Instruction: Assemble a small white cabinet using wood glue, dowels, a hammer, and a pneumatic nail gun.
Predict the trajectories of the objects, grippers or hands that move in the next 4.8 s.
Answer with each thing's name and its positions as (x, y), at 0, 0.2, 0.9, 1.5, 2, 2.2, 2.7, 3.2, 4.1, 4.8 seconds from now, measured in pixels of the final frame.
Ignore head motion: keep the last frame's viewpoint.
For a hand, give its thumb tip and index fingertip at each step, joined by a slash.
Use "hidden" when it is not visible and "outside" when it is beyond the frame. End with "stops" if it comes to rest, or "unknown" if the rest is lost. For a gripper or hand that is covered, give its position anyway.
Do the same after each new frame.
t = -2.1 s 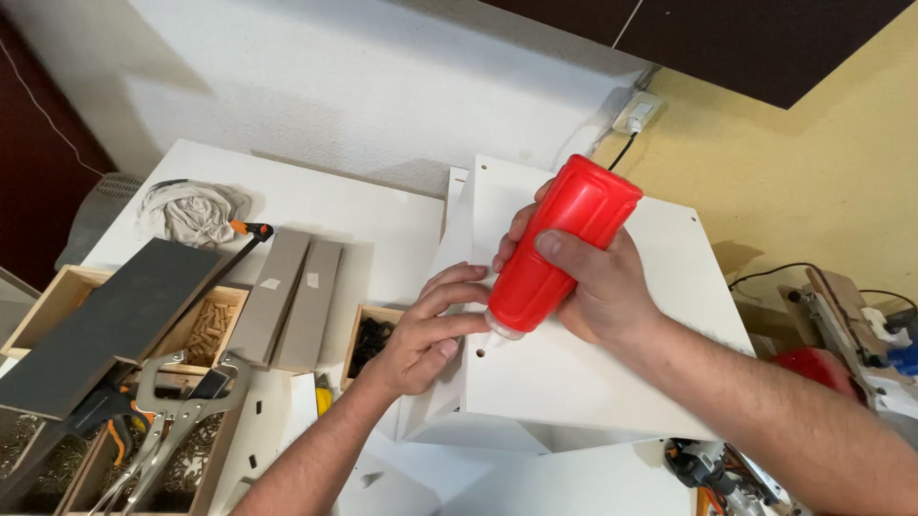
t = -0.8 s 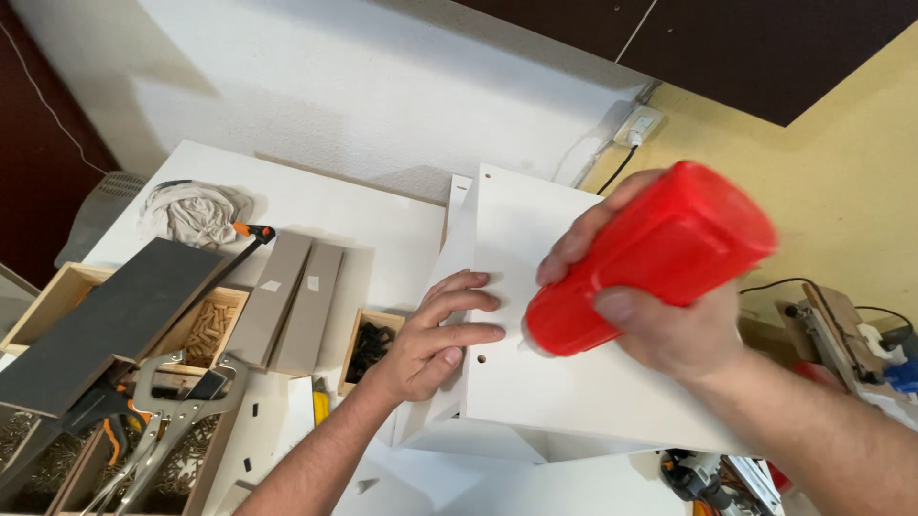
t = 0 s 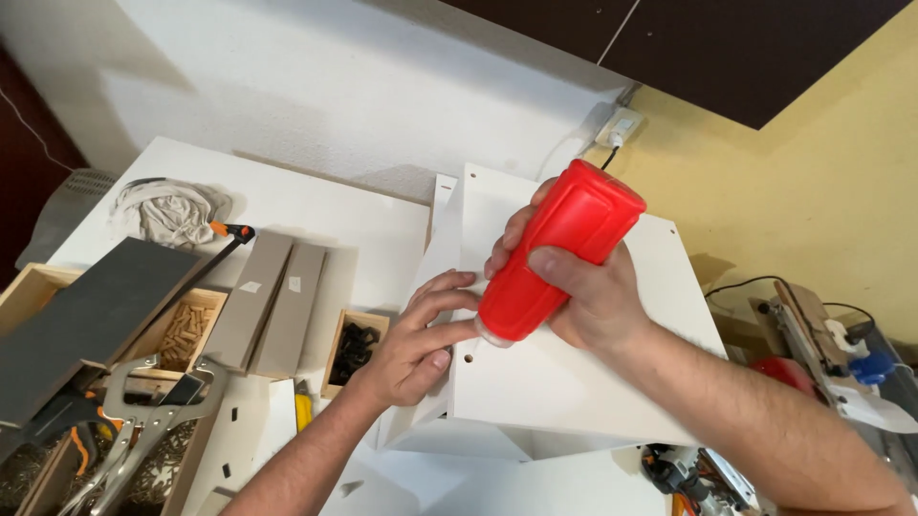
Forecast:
red glue bottle: (556, 254) (546, 257) (545, 257) (551, 263) (552, 265) (552, 265) (572, 263) (552, 96) (532, 101) (531, 100)
left hand: (440, 352)/(488, 328) (440, 352)/(482, 335) (446, 348)/(484, 335) (447, 348)/(487, 331) (446, 348)/(489, 332) (446, 349)/(490, 332) (434, 341)/(478, 310) (446, 259)/(489, 250) stops
right hand: (531, 260)/(534, 208) (524, 254)/(526, 214) (517, 261)/(528, 209) (515, 280)/(532, 218) (516, 286)/(534, 223) (518, 283)/(532, 221) (548, 287)/(554, 215) (539, 70)/(547, 71) (521, 73)/(538, 74) (515, 74)/(539, 69)

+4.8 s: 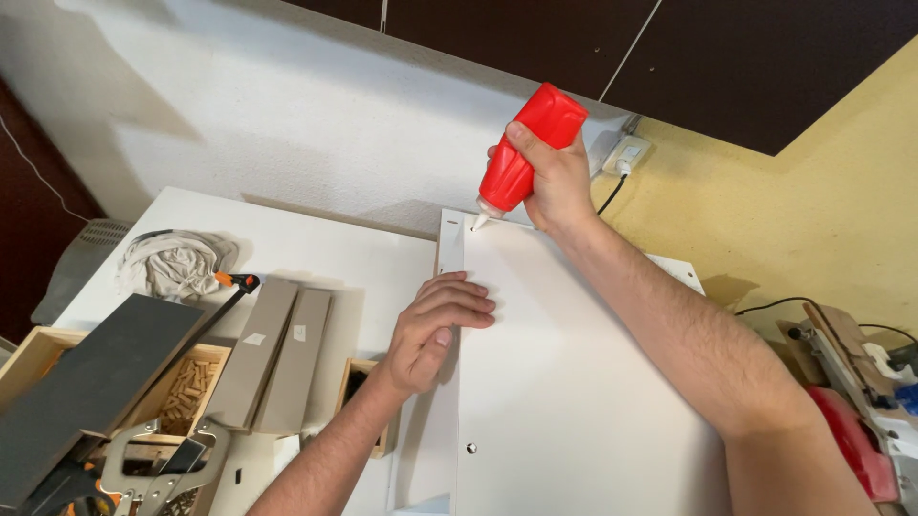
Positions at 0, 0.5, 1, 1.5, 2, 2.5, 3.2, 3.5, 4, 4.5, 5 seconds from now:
red glue bottle: (529, 151) (520, 155) (724, 153) (783, 224) (770, 228) (769, 226) (769, 227) (771, 227) (792, 234) outside (898, 420)
left hand: (447, 331)/(492, 323) (447, 331)/(493, 324) (482, 329)/(504, 333) (586, 394)/(609, 346) (575, 398)/(605, 348) (577, 399)/(604, 348) (579, 400)/(605, 350) (583, 400)/(606, 351) (579, 398)/(605, 348) (567, 393)/(601, 348) (562, 391)/(598, 346)
right hand: (511, 127)/(536, 118) (478, 148)/(521, 120) (702, 124)/(722, 116) (785, 197)/(786, 200) (772, 202)/(770, 203) (768, 201)/(769, 201) (767, 201)/(776, 199) (766, 202)/(778, 199) (764, 223)/(802, 208) (917, 401)/(890, 372) (893, 397)/(875, 380)

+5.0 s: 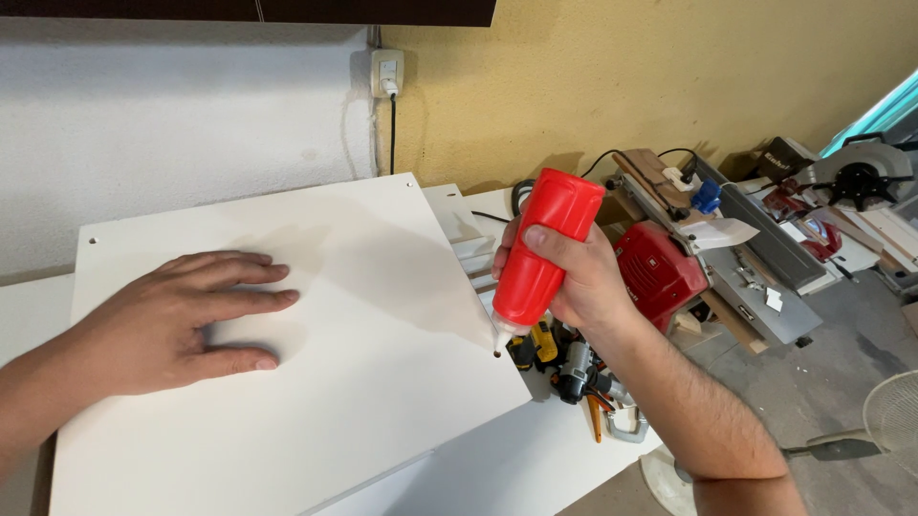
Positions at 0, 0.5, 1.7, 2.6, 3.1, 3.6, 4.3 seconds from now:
red glue bottle: (545, 254) (543, 256) (541, 276) hidden hidden hidden hidden
left hand: (265, 366)/(290, 301) (267, 367)/(289, 303) (265, 366)/(291, 302) outside outside outside/(2, 491) outside
right hand: (528, 236)/(527, 223) (524, 244)/(527, 222) (499, 307)/(503, 269) unknown

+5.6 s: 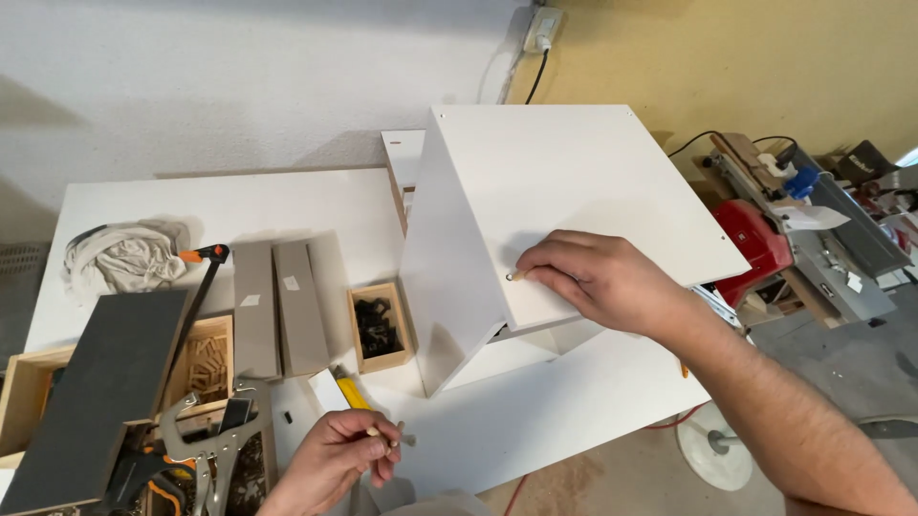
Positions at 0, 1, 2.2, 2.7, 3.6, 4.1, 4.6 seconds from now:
wooden dowel: hidden hidden (715, 273) (667, 246) (674, 247) (651, 169) (635, 112)
left hand: (387, 443)/(397, 437) (412, 436)/(420, 429) (754, 269)/(750, 258) (701, 247)/(691, 235) (703, 245)/(695, 233) (689, 253)/(690, 244) (685, 250)/(681, 252)
right hand: (534, 274)/(519, 269) (517, 282)/(509, 276) (774, 230)/(757, 224) (756, 232)/(746, 230) (771, 232)/(747, 207) (706, 241)/(692, 236) (650, 105)/(640, 105)

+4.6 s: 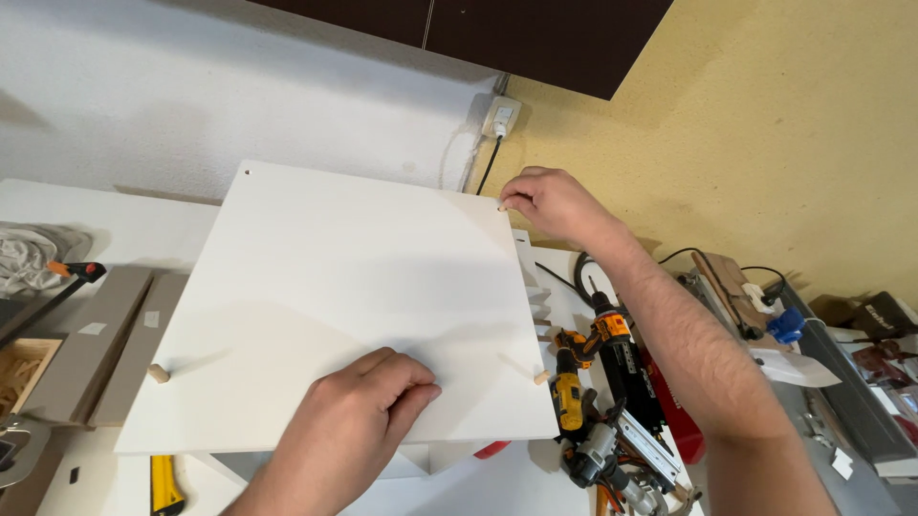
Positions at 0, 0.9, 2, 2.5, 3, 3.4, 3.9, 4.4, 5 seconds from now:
gray pneumatic nail gun: (612, 454) (612, 454) (612, 454) (612, 454) (612, 454) (612, 454) (612, 454) (622, 458) (648, 486)
left hand: (426, 390)/(423, 391) (431, 391)/(417, 390) (247, 206)/(230, 176) (239, 212)/(236, 184) (246, 215)/(240, 186) (256, 216)/(241, 185) unknown
right hand: (505, 202)/(501, 201) (499, 167)/(486, 157) (252, 159)/(253, 152) (245, 161)/(244, 156) (244, 170)/(243, 165) (327, 122)/(319, 112) (660, 483)/(653, 488) (630, 486)/(638, 473) outside/(663, 510)

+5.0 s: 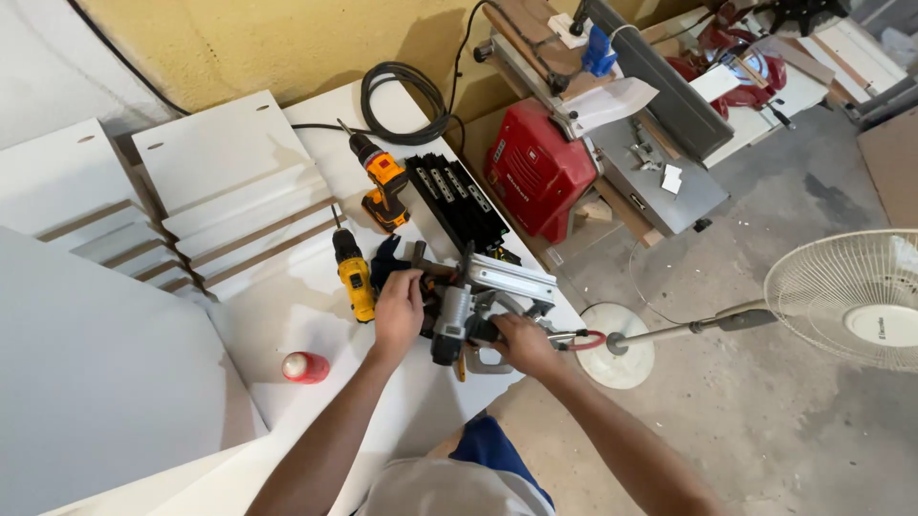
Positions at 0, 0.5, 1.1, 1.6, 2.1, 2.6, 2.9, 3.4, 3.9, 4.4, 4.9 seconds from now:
claw hammer with wooden handle: (456, 275) (471, 281) (489, 242) (488, 342) outside (98, 430) (31, 409) (7, 382) (96, 386) (70, 366) (131, 366)
gray pneumatic nail gun: (476, 311) (527, 340) (488, 331) (455, 296) (441, 330) stops
left hand: (415, 281)/(419, 273) (436, 273)/(446, 271) (460, 252)/(464, 246) (478, 373)/(464, 363) outside outside outside outside outside outside outside
right hand: (493, 343)/(493, 326) (548, 378)/(542, 350) (515, 362)/(505, 341) (471, 338)/(469, 318) outside (75, 492)/(140, 469) outside/(85, 438) outside/(73, 413) (63, 451)/(138, 388) (49, 422)/(129, 367) (110, 422)/(176, 382)

